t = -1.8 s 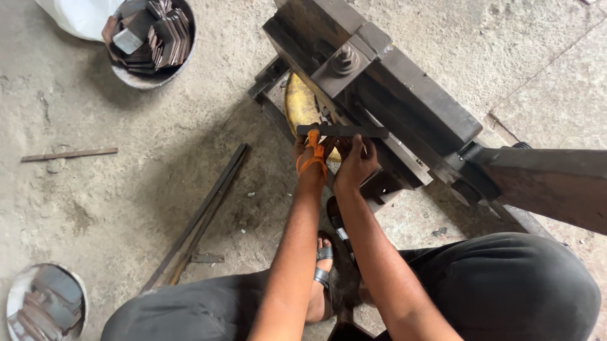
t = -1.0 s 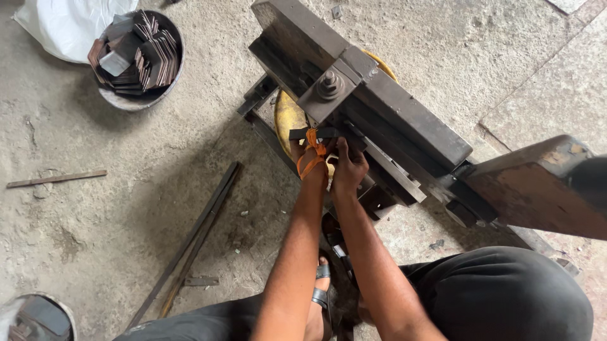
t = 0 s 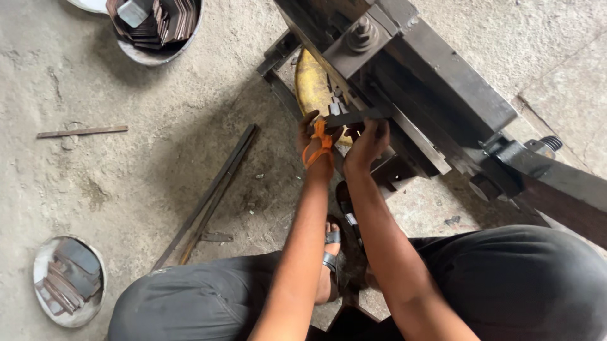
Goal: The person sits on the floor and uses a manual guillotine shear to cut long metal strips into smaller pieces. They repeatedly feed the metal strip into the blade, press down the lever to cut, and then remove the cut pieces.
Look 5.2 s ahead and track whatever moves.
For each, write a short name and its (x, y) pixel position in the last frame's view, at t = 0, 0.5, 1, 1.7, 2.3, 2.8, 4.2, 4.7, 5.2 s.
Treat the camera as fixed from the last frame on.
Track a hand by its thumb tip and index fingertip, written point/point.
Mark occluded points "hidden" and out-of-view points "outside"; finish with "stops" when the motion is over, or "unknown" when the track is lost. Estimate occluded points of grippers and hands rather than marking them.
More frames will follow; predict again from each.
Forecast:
short flat metal strip: (351, 117) (358, 118) (363, 116) (362, 116) (363, 116) (364, 117) (369, 106) (370, 107) hidden
left hand: (319, 118)/(311, 108) (338, 123)/(340, 118) (352, 121)/(354, 110) (354, 117)/(353, 107) (355, 113)/(355, 101) (348, 114)/(346, 109) (362, 100)/(358, 93) (360, 103)/(359, 94) (337, 101)/(335, 89)

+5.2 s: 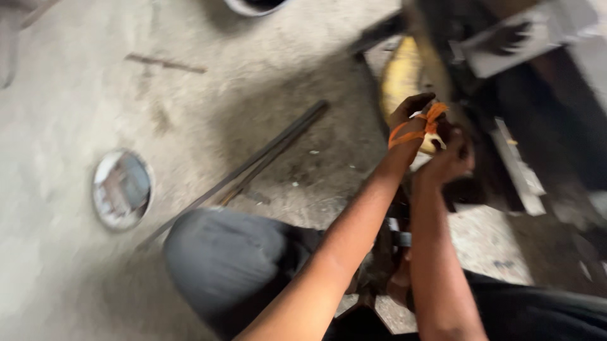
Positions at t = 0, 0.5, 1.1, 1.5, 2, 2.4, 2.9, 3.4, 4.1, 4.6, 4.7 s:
long dark flat metal strip: (232, 176) (232, 172) (240, 180) (293, 196) (292, 221) (260, 225) (226, 185) (262, 128) (303, 72) (298, 69) (298, 69)
left hand: (429, 100)/(431, 87) (319, 125)/(310, 101) (326, 138)/(321, 122) (406, 154)/(404, 140) (312, 159)/(312, 156) (304, 126)/(308, 126) (293, 127)/(292, 123) unknown
right hand: (460, 130)/(459, 123) (450, 128)/(441, 130) (423, 130)/(423, 123) (404, 136)/(407, 136) (504, 128)/(470, 133) (516, 125)/(508, 116) (511, 133)/(501, 117) (489, 128)/(490, 115) (461, 125)/(461, 122) (448, 113)/(448, 110) (447, 111)/(448, 110)

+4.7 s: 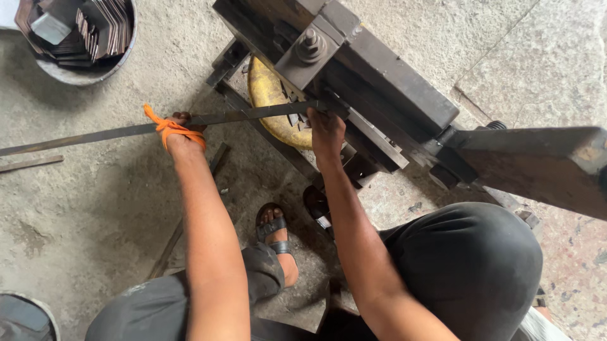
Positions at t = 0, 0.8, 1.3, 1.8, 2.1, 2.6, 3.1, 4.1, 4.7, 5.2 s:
long dark flat metal strip: (150, 128) (159, 129) (153, 127) (145, 126) (143, 129) (217, 162) (231, 165) (247, 204) (265, 206) (264, 206)
left hand: (179, 114)/(171, 110) (178, 115)/(172, 111) (163, 110)/(154, 112) (169, 116)/(146, 113) (172, 122)/(145, 114) (209, 165)/(204, 158) (179, 172)/(176, 119) (207, 251)/(210, 245) (233, 275)/(229, 257) (231, 275)/(227, 258)
right hand: (311, 109)/(311, 107) (309, 108)/(310, 106) (309, 106)/(310, 110) (305, 104)/(303, 107) (277, 112)/(275, 111) (287, 121)/(281, 125) (318, 125)/(311, 127) (321, 121)/(321, 110) stops

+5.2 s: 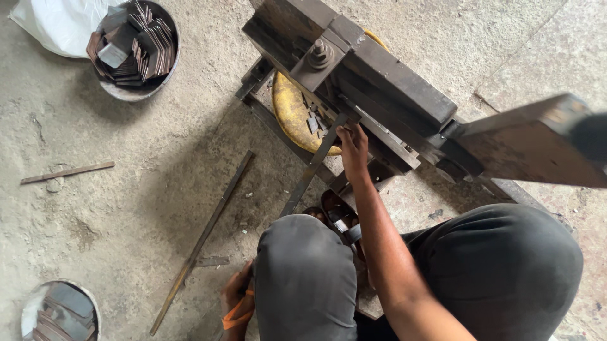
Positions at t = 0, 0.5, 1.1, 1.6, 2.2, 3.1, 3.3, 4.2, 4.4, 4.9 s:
long dark flat metal strip: (285, 211) (277, 216) (274, 208) (199, 153) (219, 145) (211, 137) (214, 137) (205, 132) (204, 131) (171, 133)
left hand: (252, 276)/(248, 260) (243, 278)/(242, 262) (243, 261)/(243, 254) (200, 164)/(197, 149) (230, 150)/(227, 136) (213, 142)/(218, 130) (215, 142)/(218, 130) (212, 137)/(215, 126) (209, 136)/(211, 124) (209, 137)/(205, 122)
right hand: (340, 128)/(338, 120) (329, 134)/(321, 130) (327, 128)/(320, 127) (335, 124)/(330, 125) (333, 121)/(331, 119) (320, 119)/(321, 117) (318, 118)/(319, 116) (319, 116)/(321, 113) stops

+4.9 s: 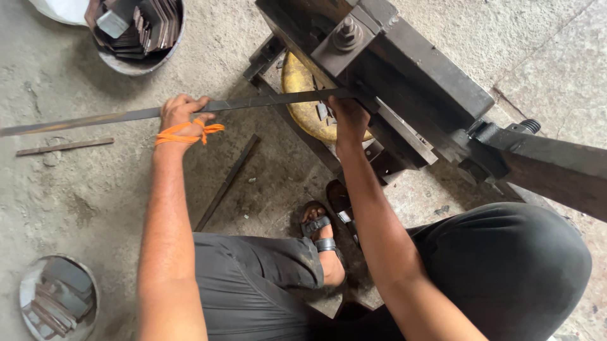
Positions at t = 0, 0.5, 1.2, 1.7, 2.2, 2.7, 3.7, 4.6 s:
long dark flat metal strip: (175, 111) (164, 107) (244, 175) (263, 195) (281, 191) (284, 194) (287, 192) (283, 188)
left hand: (214, 117)/(211, 101) (219, 111)/(213, 96) (250, 174)/(249, 161) (271, 198)/(264, 180) (288, 191)/(283, 176) (295, 190)/(287, 175) (298, 190)/(290, 175) (293, 186)/(286, 172)
right hand: (331, 97)/(333, 96) (336, 88)/(338, 90) (346, 109)/(344, 111) (349, 116)/(347, 119) (355, 106)/(349, 106) (355, 102)/(348, 107) (352, 103)/(348, 111) (349, 130)/(343, 127)

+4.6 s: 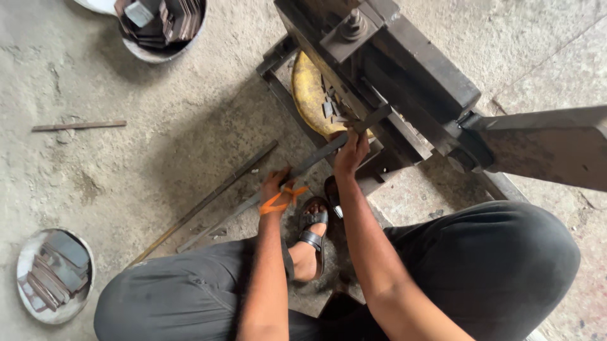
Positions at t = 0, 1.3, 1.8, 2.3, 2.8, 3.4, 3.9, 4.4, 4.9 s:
long dark flat metal strip: (285, 179) (234, 97) (254, 110) (231, 97) (229, 99) (225, 96) (204, 95) (237, 147) (274, 188)
left hand: (294, 178)/(288, 165) (255, 101)/(247, 94) (259, 110)/(250, 108) (253, 98)/(244, 99) (253, 100)/(244, 101) (252, 97)/(243, 99) (246, 95)/(235, 94) (259, 137)/(250, 139) (289, 183)/(285, 169)
right hand: (352, 128)/(346, 125) (348, 109)/(347, 109) (353, 122)/(355, 124) (347, 102)/(344, 105) (348, 101)/(343, 103) (348, 99)/(344, 102) (349, 97)/(343, 102) (350, 99)/(345, 103) (368, 111)/(364, 114)

